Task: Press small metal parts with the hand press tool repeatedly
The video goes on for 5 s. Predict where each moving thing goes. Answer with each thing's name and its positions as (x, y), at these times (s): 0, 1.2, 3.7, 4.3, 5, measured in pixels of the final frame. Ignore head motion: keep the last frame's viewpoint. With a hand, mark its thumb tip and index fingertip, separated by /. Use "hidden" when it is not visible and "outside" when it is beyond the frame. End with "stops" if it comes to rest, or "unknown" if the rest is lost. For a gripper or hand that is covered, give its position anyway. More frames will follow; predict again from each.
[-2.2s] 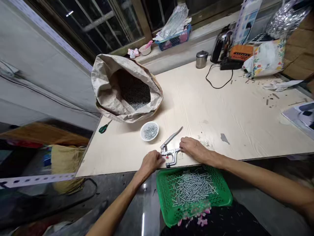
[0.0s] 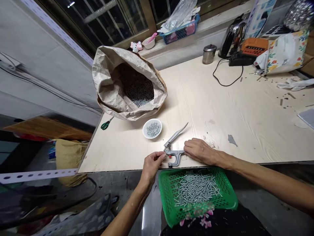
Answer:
silver hand press pliers: (174, 152) (175, 154) (177, 153) (183, 151) (177, 149)
small metal pin: (164, 155) (170, 159) (170, 160) hidden hidden
left hand: (168, 154)/(167, 155) (173, 159)/(170, 162) (172, 160)/(167, 166) (188, 155)/(191, 139) (192, 147)/(187, 150)
right hand: (185, 151)/(187, 154) (187, 151)/(190, 156) (189, 153)/(180, 138) (192, 157)/(189, 142) (191, 146)/(194, 149)

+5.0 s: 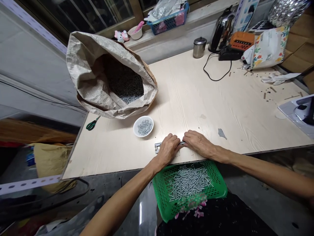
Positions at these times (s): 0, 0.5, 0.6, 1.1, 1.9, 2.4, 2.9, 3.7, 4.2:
silver hand press pliers: (169, 146) (168, 152) (168, 152) (169, 137) (170, 139) (170, 138) (168, 142) (168, 143) (168, 150)
small metal pin: hidden hidden hidden hidden hidden hidden (161, 148) (163, 151) (164, 158)
left hand: (184, 144)/(180, 147) (158, 149)/(156, 154) (159, 154)/(156, 162) (158, 153)/(157, 159) (140, 128)/(142, 127) (142, 128)/(144, 127) (163, 146)/(161, 148) (166, 150)/(163, 153) (168, 159)/(163, 161)
right hand: (183, 143)/(186, 145) (182, 151)/(179, 142) (179, 151)/(178, 148) (181, 136)/(180, 137) (179, 137)/(179, 139) (180, 137)/(180, 139) (180, 140)/(179, 142) (180, 141)/(181, 144) (179, 145)/(181, 148)

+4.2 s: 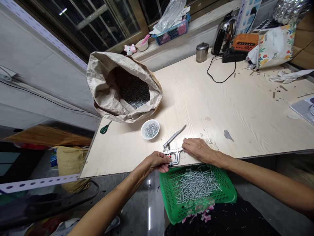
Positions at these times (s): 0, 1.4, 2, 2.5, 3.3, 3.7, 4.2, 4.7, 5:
silver hand press pliers: (174, 151) (174, 150) (180, 147) (175, 146) (171, 152) (173, 147) (169, 145) (173, 147) (173, 147)
left hand: (174, 160)/(169, 162) (174, 159)/(169, 163) (185, 149)/(185, 135) (187, 145)/(186, 144) (161, 155)/(162, 156) (166, 157)/(166, 157) (189, 159)/(190, 147) (150, 126)/(151, 126) (149, 126)/(150, 127)
right hand: (184, 146)/(186, 150) (185, 150)/(181, 138) (190, 148)/(185, 138) (186, 142)/(188, 143) (186, 131)/(186, 135) (188, 127)/(186, 131) stops

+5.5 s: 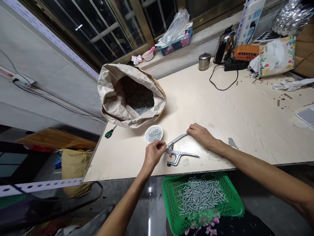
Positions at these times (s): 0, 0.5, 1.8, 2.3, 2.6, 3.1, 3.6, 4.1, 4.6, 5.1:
silver hand press pliers: (177, 153) (176, 153) (179, 160) (181, 156) (175, 151) (174, 153) (173, 153) (172, 151) stops
small metal pin: (166, 145) (171, 159) (173, 166) hidden hidden hidden (170, 161) hidden hidden hidden
left hand: (164, 145)/(166, 145) (172, 157)/(169, 162) (174, 166)/(169, 172) (188, 157)/(188, 144) (186, 150)/(185, 150) (168, 157)/(165, 163) (168, 160)/(167, 165) (158, 149)/(160, 150) (154, 135)/(155, 136) (158, 142)/(159, 140)
right hand: (191, 132)/(189, 135) (191, 132)/(190, 135) (195, 162)/(186, 144) (190, 157)/(185, 146) (186, 147)/(188, 149) (186, 150)/(183, 147) (185, 148)/(185, 149) stops

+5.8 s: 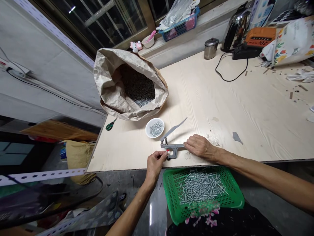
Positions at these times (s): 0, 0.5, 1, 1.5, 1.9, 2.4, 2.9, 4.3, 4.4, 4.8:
small metal pin: (167, 153) (168, 155) (169, 160) (170, 159) hidden hidden hidden hidden hidden hidden
left hand: (168, 151)/(168, 154) (171, 154)/(168, 158) (174, 160)/(167, 164) (175, 159)/(169, 163) (175, 156)/(171, 154) (186, 146)/(185, 142) (191, 155)/(192, 149) (155, 133)/(156, 134) (155, 130)/(156, 133) (157, 130)/(158, 131)
right hand: (186, 145)/(186, 148) (186, 145)/(188, 149) (186, 147)/(189, 150) (188, 151)/(179, 133) (188, 150)/(180, 138) (188, 145)/(189, 142) (189, 140)/(188, 137) (193, 123)/(190, 127) stops

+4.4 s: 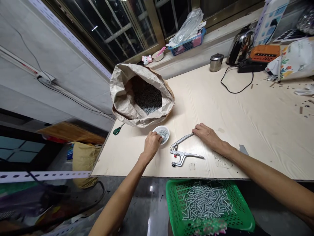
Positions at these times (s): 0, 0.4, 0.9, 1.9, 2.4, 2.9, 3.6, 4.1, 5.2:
small metal pin: hidden hidden hidden hidden (161, 132) (164, 137) (159, 137) (170, 155) (175, 162)
left hand: (161, 137)/(162, 140) (162, 136)/(163, 138) (163, 137)/(164, 138) (165, 132)/(166, 134) (162, 129)/(162, 131) (166, 137)/(164, 136) (159, 135)/(157, 136) (171, 154)/(170, 155) (178, 161)/(174, 163)
right hand: (198, 132)/(195, 136) (198, 131)/(195, 135) (198, 131)/(195, 135) (198, 131)/(196, 135) (193, 133)/(191, 131) (163, 133)/(164, 136) (159, 131)/(160, 133) (188, 157)/(190, 156) (189, 155)/(192, 160)

